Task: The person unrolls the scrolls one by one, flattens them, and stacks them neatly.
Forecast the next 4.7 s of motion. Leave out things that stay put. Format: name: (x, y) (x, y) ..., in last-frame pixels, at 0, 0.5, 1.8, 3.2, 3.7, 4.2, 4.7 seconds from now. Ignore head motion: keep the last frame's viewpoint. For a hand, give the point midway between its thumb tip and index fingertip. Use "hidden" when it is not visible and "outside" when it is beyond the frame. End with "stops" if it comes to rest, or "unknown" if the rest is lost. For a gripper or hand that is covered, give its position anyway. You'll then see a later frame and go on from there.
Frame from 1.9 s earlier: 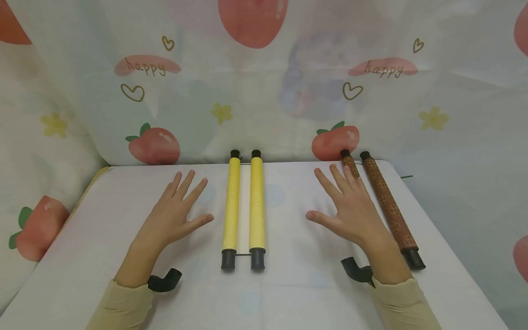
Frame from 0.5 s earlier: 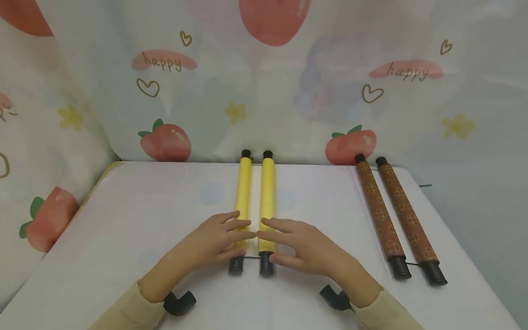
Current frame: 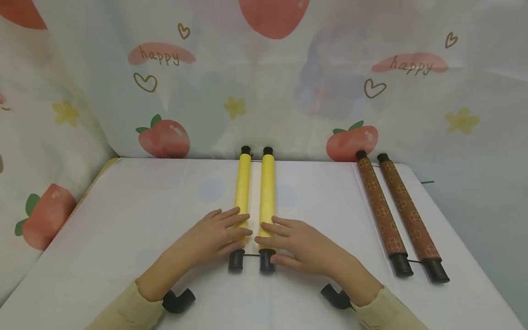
left hand: (256, 240) (251, 236) (245, 237) (243, 234) (242, 233) stops
right hand: (273, 250) (277, 248) (285, 247) (290, 242) (292, 243) (294, 247) (300, 247)

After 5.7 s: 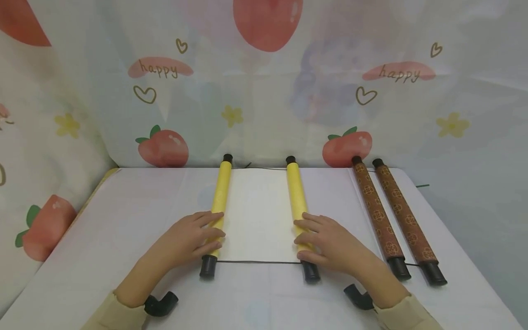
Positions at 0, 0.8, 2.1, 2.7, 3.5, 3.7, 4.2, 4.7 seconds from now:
left hand: (231, 241) (227, 239) (223, 240) (221, 241) (216, 243) (216, 243) (211, 243) (207, 244)
right hand: (307, 249) (310, 245) (315, 244) (319, 245) (323, 248) (324, 247) (327, 249) (329, 249)

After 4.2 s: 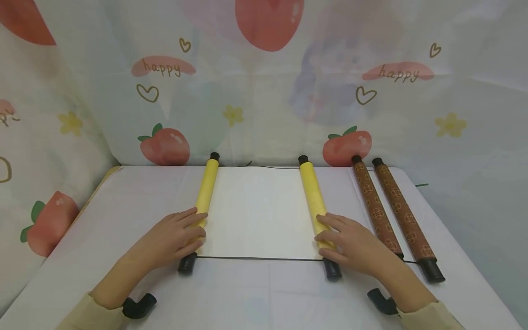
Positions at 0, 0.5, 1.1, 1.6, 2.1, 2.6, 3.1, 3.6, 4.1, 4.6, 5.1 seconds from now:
left hand: (213, 240) (208, 241) (205, 240) (203, 239) (201, 239) (201, 241) (197, 241) (196, 242) (194, 240) (191, 242) (188, 240)
right hand: (327, 246) (329, 247) (334, 247) (336, 247) (338, 243) (343, 242) (345, 245) (347, 245) (351, 246) stops

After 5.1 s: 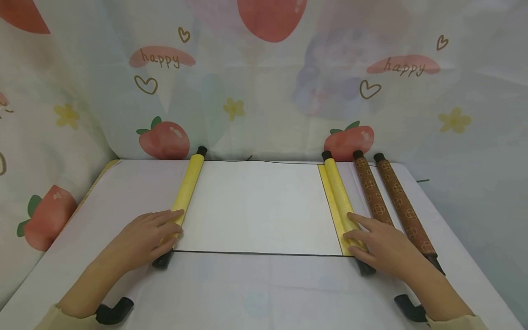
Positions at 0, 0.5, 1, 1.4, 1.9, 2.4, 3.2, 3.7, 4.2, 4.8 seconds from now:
left hand: (189, 235) (187, 234) (184, 236) (180, 234) (178, 235) (172, 235) (168, 237) (206, 240) (321, 256) (387, 211)

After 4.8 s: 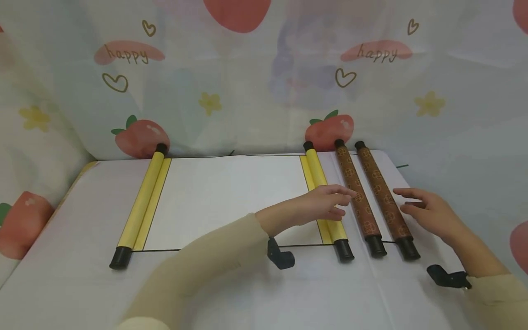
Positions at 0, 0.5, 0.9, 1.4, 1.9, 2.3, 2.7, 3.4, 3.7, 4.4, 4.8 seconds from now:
brown patterned scroll with black ends: (370, 193) (370, 193) (371, 194) (370, 194) (373, 197) (363, 192) (337, 191) (290, 194) (278, 195) (253, 188) (250, 189)
left hand: (362, 199) (379, 196) (380, 194) (381, 197) (385, 196) (373, 197) (345, 198) (298, 201) (284, 201) (259, 196) (251, 197)
right hand: (403, 197) (404, 198) (397, 196) (387, 194) (387, 195) (375, 194) (351, 192) (304, 197) (292, 197) (265, 191) (265, 194)

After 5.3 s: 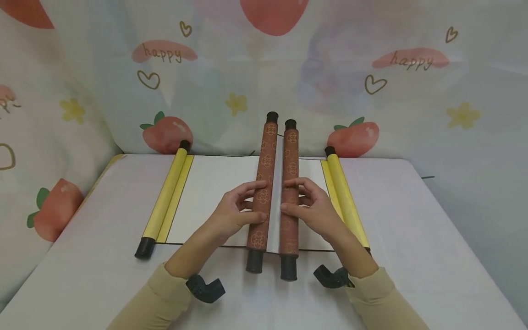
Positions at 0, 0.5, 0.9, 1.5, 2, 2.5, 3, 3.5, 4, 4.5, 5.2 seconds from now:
left hand: (276, 199) (275, 198) (272, 196) (270, 195) (267, 194) (262, 192) (261, 190) (260, 189) stops
right hand: (293, 195) (294, 194) (298, 193) (299, 193) (304, 192) (305, 192) (305, 192) (309, 189) (313, 188) stops

